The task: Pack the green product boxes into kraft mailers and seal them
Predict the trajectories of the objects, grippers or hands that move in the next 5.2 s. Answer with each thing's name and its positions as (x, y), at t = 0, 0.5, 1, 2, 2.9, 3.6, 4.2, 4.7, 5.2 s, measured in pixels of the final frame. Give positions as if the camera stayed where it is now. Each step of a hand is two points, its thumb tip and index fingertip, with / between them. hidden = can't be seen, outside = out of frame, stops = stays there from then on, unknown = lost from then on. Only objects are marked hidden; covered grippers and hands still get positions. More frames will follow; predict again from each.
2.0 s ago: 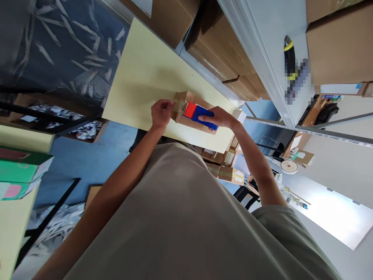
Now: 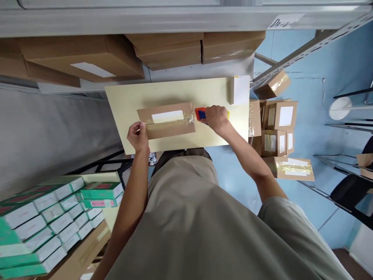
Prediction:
kraft mailer box: (167, 121) (167, 121) (171, 133) (149, 114) (143, 113) stops
orange and blue tape dispenser: (209, 114) (211, 115) (210, 116) (210, 116) (199, 127) (193, 161) (193, 161) (202, 152) (195, 130)
left hand: (142, 120)/(141, 124) (142, 121)/(145, 123) (147, 142)/(149, 138) (140, 133)/(132, 125) (162, 142)/(162, 142) (180, 165)/(182, 161) (179, 161)/(181, 160) (174, 152)/(175, 152) (162, 136)/(163, 136)
right hand: (199, 120)/(205, 119) (207, 118)/(211, 116) (186, 133)/(193, 129) (198, 127)/(201, 119) (198, 134)/(203, 132) (197, 170)/(198, 163) (197, 169)/(204, 164) (203, 159)/(211, 154) (194, 138)/(199, 131)

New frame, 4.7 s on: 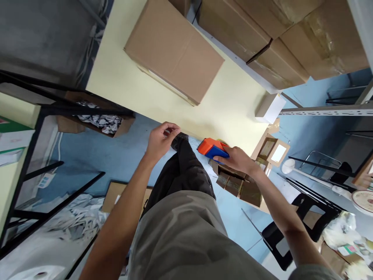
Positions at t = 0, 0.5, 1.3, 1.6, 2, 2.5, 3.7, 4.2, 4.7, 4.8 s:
kraft mailer box: (174, 53) (174, 53) (171, 41) (181, 46) (182, 53) (186, 58) (176, 59) (178, 57) (175, 52) (172, 49)
orange and blue tape dispenser: (213, 149) (212, 121) (211, 123) (202, 126) (230, 107) (223, 104) (169, 103) (174, 111) (226, 107) (220, 98)
left hand: (182, 129)/(181, 130) (176, 100)/(174, 102) (187, 80)/(175, 75) (198, 77)/(182, 74) (196, 80)/(179, 78) (193, 86)/(175, 78) (186, 58)/(158, 18) (202, 74)/(180, 30) (196, 85)/(186, 38) (191, 88)/(186, 41)
right hand: (211, 157)/(220, 157) (205, 129)/(213, 125) (202, 127)/(208, 126) (198, 132)/(203, 131) (227, 112)/(230, 109) (225, 107)/(224, 107) (176, 111)/(167, 113) (179, 118)/(170, 114) (227, 109)/(226, 108) (222, 100)/(221, 99)

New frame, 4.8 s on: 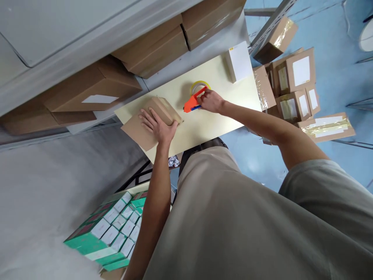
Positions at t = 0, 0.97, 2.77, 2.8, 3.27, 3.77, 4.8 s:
kraft mailer box: (150, 123) (147, 127) (121, 151) (121, 151) (128, 129) (137, 124) (163, 126)
orange and blue tape dispenser: (196, 98) (177, 94) outside outside outside stops
left hand: (175, 123)/(149, 108) (169, 144)/(160, 121) (95, 88)/outside (98, 89)/(6, 32) (159, 127)/(150, 115) (166, 131)/(159, 121) (142, 129)/(149, 132)
right hand: (196, 105)/(197, 99) (179, 101)/(183, 97) (13, 16)/outside (16, 15)/outside (151, 108)/(147, 95) (163, 119)/(165, 119) (193, 117)/(192, 121)

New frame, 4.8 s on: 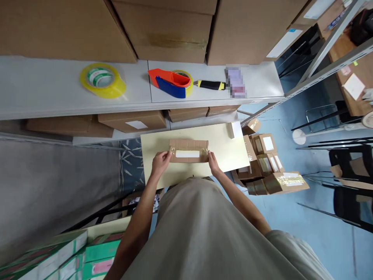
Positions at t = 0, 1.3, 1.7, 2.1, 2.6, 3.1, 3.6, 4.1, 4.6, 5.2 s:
white shipping label: (237, 129) (237, 129) (237, 129) (237, 129) (237, 129) (237, 129) (234, 129) (232, 132) (241, 134) (241, 142)
left hand: (170, 151)/(170, 156) (176, 170)/(176, 161) (181, 166)/(177, 158) (197, 155)/(184, 144) (234, 137)/(227, 128) (236, 141)/(230, 134) (236, 142)/(231, 135) (235, 137)/(229, 132) (240, 137)/(239, 136) (237, 146)/(236, 140)
right hand: (209, 150)/(204, 154) (203, 169)/(203, 163) (206, 159)/(206, 150) (211, 158)/(208, 151) (232, 136)/(232, 129) (234, 135)/(231, 132) (235, 133)/(232, 126) (233, 133)/(232, 127) (240, 135)/(244, 127) (238, 143)/(237, 149)

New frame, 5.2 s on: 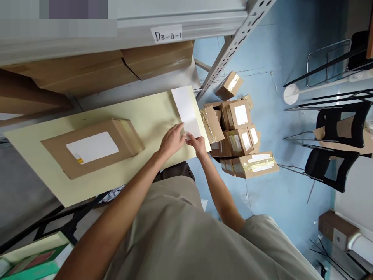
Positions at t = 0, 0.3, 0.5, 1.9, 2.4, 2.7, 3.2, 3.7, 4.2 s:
white shipping label: (191, 126) (191, 126) (191, 125) (126, 167) (31, 202) outside outside outside outside
left hand: (184, 134)/(186, 123) (178, 130)/(181, 114) (178, 129)/(181, 113) (96, 162)/(117, 154) outside/(34, 195) outside outside outside outside
right hand: (186, 129)/(187, 138) (187, 132)/(188, 139) (187, 132)/(187, 139) (152, 169)/(138, 166) (70, 217)/(67, 199) outside outside outside outside

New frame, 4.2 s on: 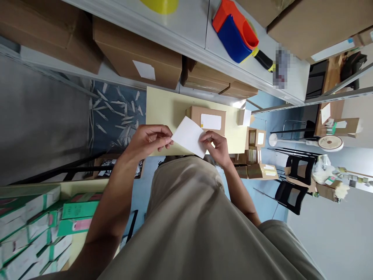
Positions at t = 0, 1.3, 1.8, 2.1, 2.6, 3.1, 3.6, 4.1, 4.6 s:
white shipping label: (189, 137) (186, 141) (197, 135) (206, 137) (206, 126) (204, 129) (219, 137) (217, 148) (218, 129)
white label backing paper: hidden (181, 138) (138, 130) (81, 100) hidden hidden hidden hidden hidden
left hand: (176, 139)/(170, 142) (181, 144)/(180, 144) (123, 125)/(121, 128) (83, 100)/(79, 108) (183, 126)/(179, 128) (201, 132)/(193, 133) (214, 140)/(205, 141) (215, 138)/(208, 140) (209, 125)/(202, 127)
right hand: (203, 142)/(200, 143) (193, 141)/(191, 143) (212, 136)/(211, 140) (212, 137)/(211, 142) (211, 137)/(207, 138) (204, 145)/(202, 142) (229, 134)/(226, 138) (225, 158)/(223, 161) (230, 125)/(229, 130)

